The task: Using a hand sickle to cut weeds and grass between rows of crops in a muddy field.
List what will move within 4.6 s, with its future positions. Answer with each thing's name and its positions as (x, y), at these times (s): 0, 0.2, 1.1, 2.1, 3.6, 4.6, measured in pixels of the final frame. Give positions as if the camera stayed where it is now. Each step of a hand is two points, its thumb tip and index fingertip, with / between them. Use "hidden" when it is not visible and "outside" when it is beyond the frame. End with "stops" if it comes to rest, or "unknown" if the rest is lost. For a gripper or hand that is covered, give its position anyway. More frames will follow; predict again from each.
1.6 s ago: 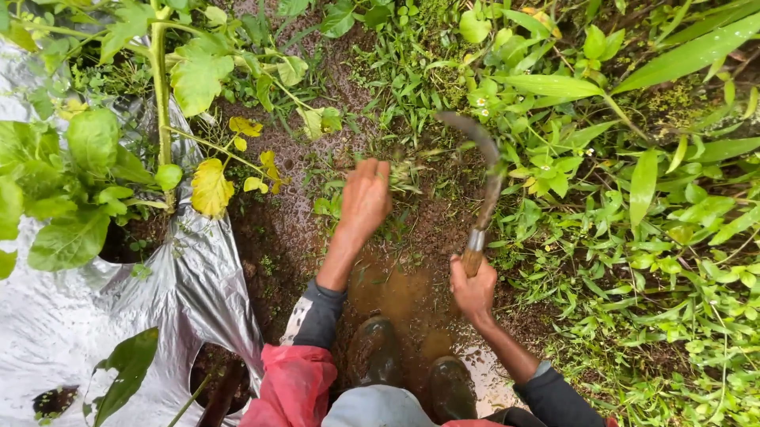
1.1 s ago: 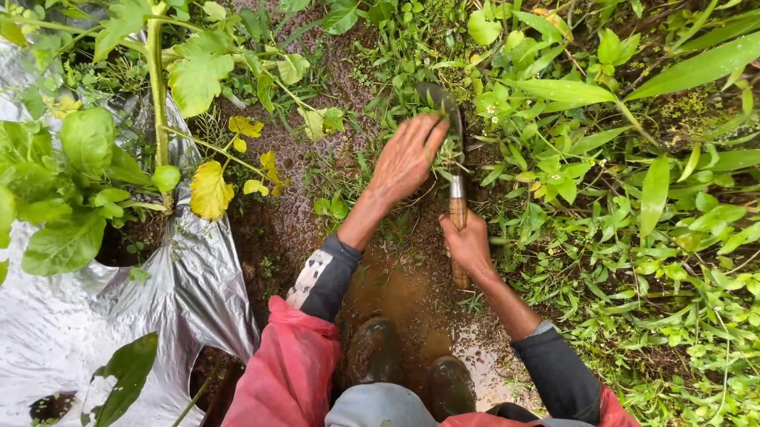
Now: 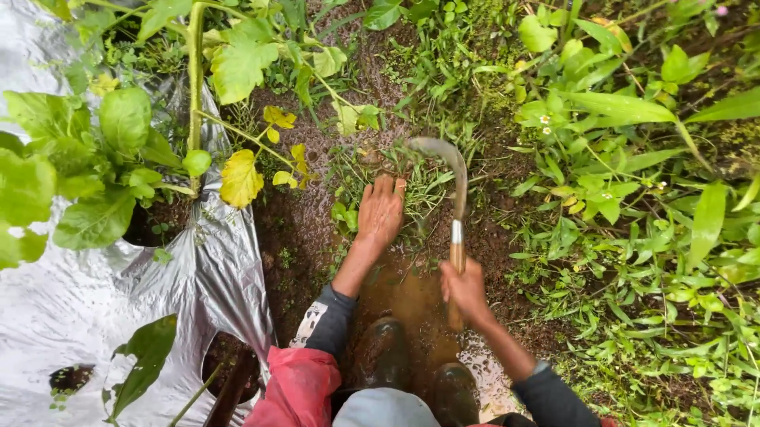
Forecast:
curved sickle with wooden handle: (458, 216) (481, 221) (465, 236) (438, 189) (424, 176) (416, 207)
bundle of cut grass and weeds: (398, 184) (402, 182) (414, 158) (362, 220) (354, 225) (355, 219)
left hand: (390, 195)/(397, 187) (392, 195)/(397, 182) (395, 173)/(402, 158) (356, 239)/(374, 214) (382, 262)/(368, 219) (386, 263)/(372, 220)
right hand: (444, 264)/(443, 269) (456, 261)/(454, 266) (449, 279)/(449, 286) (445, 236)/(432, 248) (430, 219)/(418, 236) (430, 249)/(420, 266)

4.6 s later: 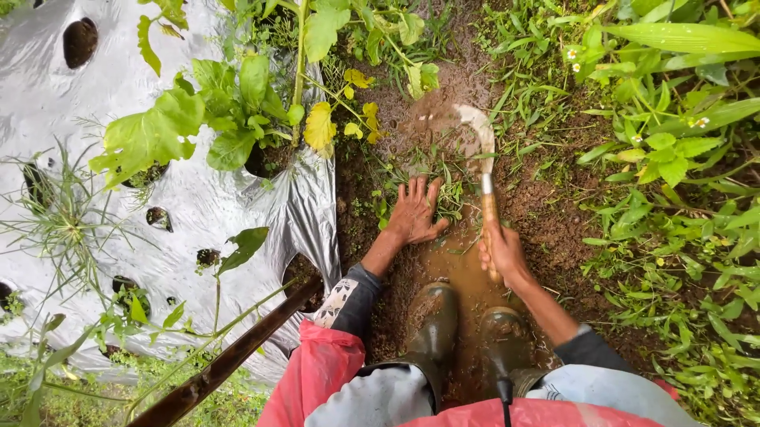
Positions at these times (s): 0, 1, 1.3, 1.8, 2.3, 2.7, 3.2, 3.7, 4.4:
curved sickle with wooden handle: (486, 176) (469, 211) (514, 198) (505, 130) (495, 134) (487, 128) (470, 162) (458, 108) (440, 93)
left hand: (446, 226)/(439, 184) (436, 199)/(445, 160) (436, 199)/(432, 163) (446, 220)/(436, 171) (443, 217)/(435, 174) (449, 219)/(435, 176) (449, 222)/(435, 172) (446, 216)/(436, 174) (437, 219)/(437, 175)
right hand: (493, 219)/(481, 236) (489, 253)/(481, 269) (514, 248)/(500, 260) (489, 183)/(481, 189) (485, 183)/(476, 193) (483, 176)/(473, 189) (483, 205)/(475, 223) (464, 152)/(459, 170) (447, 128)/(442, 144)

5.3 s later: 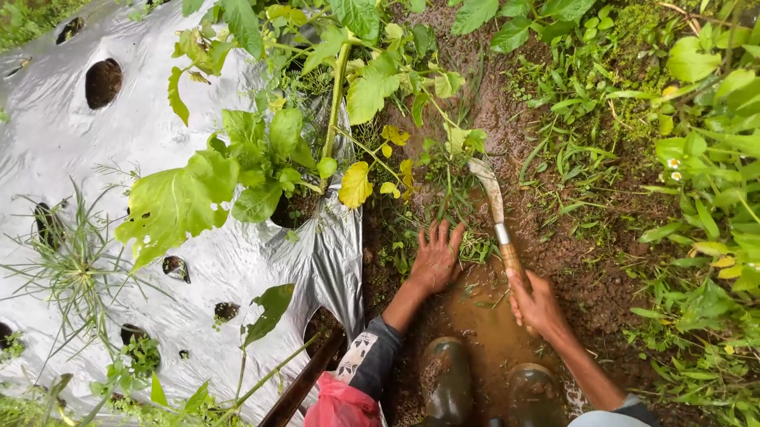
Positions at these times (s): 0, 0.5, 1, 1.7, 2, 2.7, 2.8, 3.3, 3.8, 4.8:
curved sickle with wooden handle: (499, 224) (528, 265) (518, 193) (504, 265) (503, 215) (483, 221) (483, 209) (504, 239) (494, 239) (521, 235)
bundle of cut grass and weeds: (449, 240) (451, 223) (448, 240) (447, 249) (445, 253) (445, 253) (445, 253) (445, 253) (438, 254) (456, 252)
left hand: (453, 268)/(462, 226) (474, 261)/(478, 193) (472, 286)/(459, 230) (427, 277)/(437, 244) (427, 271)/(444, 236) (440, 273)/(443, 235) (444, 274)/(442, 233) (450, 277)/(444, 235) (423, 203)/(411, 188) (462, 276)/(444, 245)
right hand: (514, 276)/(511, 290) (535, 323)/(535, 332) (522, 241)/(513, 256) (530, 310)/(526, 326) (512, 258)/(502, 273) (503, 262)/(501, 281) (496, 249)/(490, 268) (517, 282)/(513, 300) (511, 285)/(507, 300) (530, 280)/(521, 296)

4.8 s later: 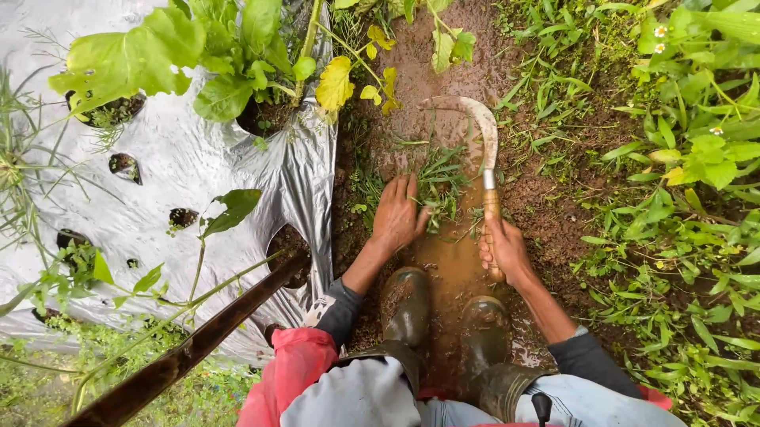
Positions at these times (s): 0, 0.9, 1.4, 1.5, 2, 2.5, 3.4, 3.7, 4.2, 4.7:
curved sickle with wooden handle: (489, 172) (535, 191) (542, 181) (539, 201) (564, 191) (603, 260) (658, 252) (600, 194) (544, 228) (536, 234)
bundle of cut grass and weeds: (425, 184) (433, 193) (453, 200) (456, 200) (489, 167) (476, 194) (476, 194) (476, 194) (476, 194) (468, 197)
long leafy weed stem: hidden hidden hidden hidden hidden hidden (589, 10) (473, 59) (453, 95) (454, 171)
left hand: (428, 209)/(414, 177) (419, 214)/(437, 180) (451, 204)/(476, 193) (456, 202)/(480, 190) (481, 194)/(518, 144) (488, 229)/(512, 171) (560, 78)/(605, 52) (520, 99)/(532, 90) (492, 146)/(499, 144) (485, 228)/(504, 192)
right hand: (492, 215)/(482, 231) (528, 248)/(533, 245) (520, 229)/(517, 231) (517, 247)/(515, 250) (529, 235)/(538, 231) (560, 280)/(562, 296) (596, 276)/(589, 290) (565, 243)/(564, 251) (518, 266)/(517, 266) (512, 272)/(510, 276)

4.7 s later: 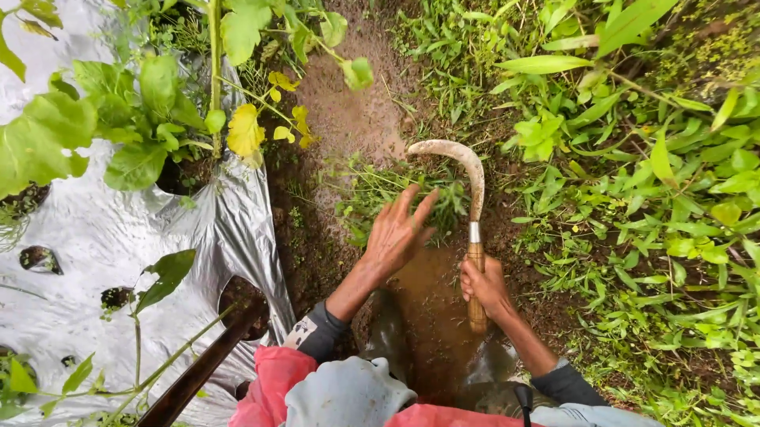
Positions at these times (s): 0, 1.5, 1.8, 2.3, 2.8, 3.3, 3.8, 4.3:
curved sickle with wooden handle: (475, 223) (460, 260) (452, 280) (407, 320) (362, 400) outside outside outside
bundle of cut grass and weeds: (404, 204) (407, 255) (399, 284) (360, 352) outside outside outside outside
left hand: (427, 228)/(433, 192) (401, 243)/(422, 228) (391, 272)/(409, 255) (345, 366)/(348, 344) outside outside outside outside
right hand: (463, 263)/(463, 267) (482, 293)/(490, 296) (485, 309)/(495, 311) (450, 330)/(461, 323) (392, 387)/(396, 381) outside outside outside

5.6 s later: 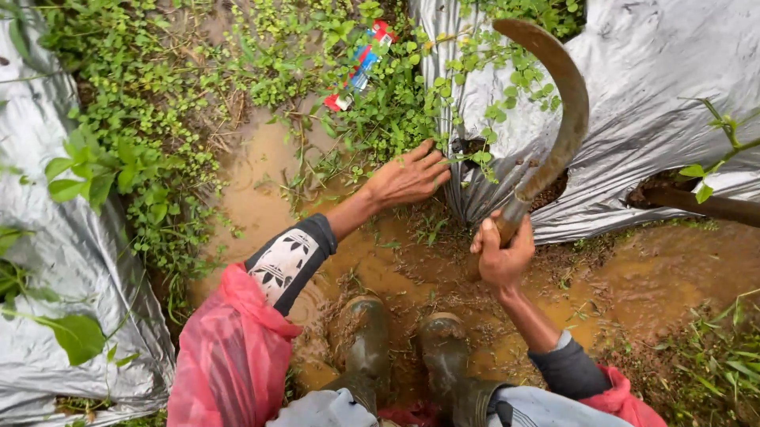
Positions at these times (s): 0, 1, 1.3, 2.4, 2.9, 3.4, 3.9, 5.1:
curved sickle with wooden handle: (540, 180) (458, 221) (451, 223) (442, 178) (438, 200) (450, 204) (442, 180) (458, 209)
tuft of small-leaved weeds: (401, 128) (377, 117) (369, 121) (367, 107) (351, 122) (344, 130) (348, 131) (339, 152)
left hand: (434, 179)/(440, 170) (374, 147)/(382, 140) (363, 158)/(370, 155) (388, 111)/(382, 103) (376, 127)/(371, 126) (375, 135)/(373, 131) (370, 146)/(373, 142) (411, 196)/(392, 128)
right hand: (486, 224)/(490, 218) (438, 245)/(440, 254) (433, 251)/(438, 261) (424, 202)/(428, 215) (421, 224)/(422, 239) (432, 234)/(431, 245) (422, 210)/(423, 223) (440, 241)/(436, 247)

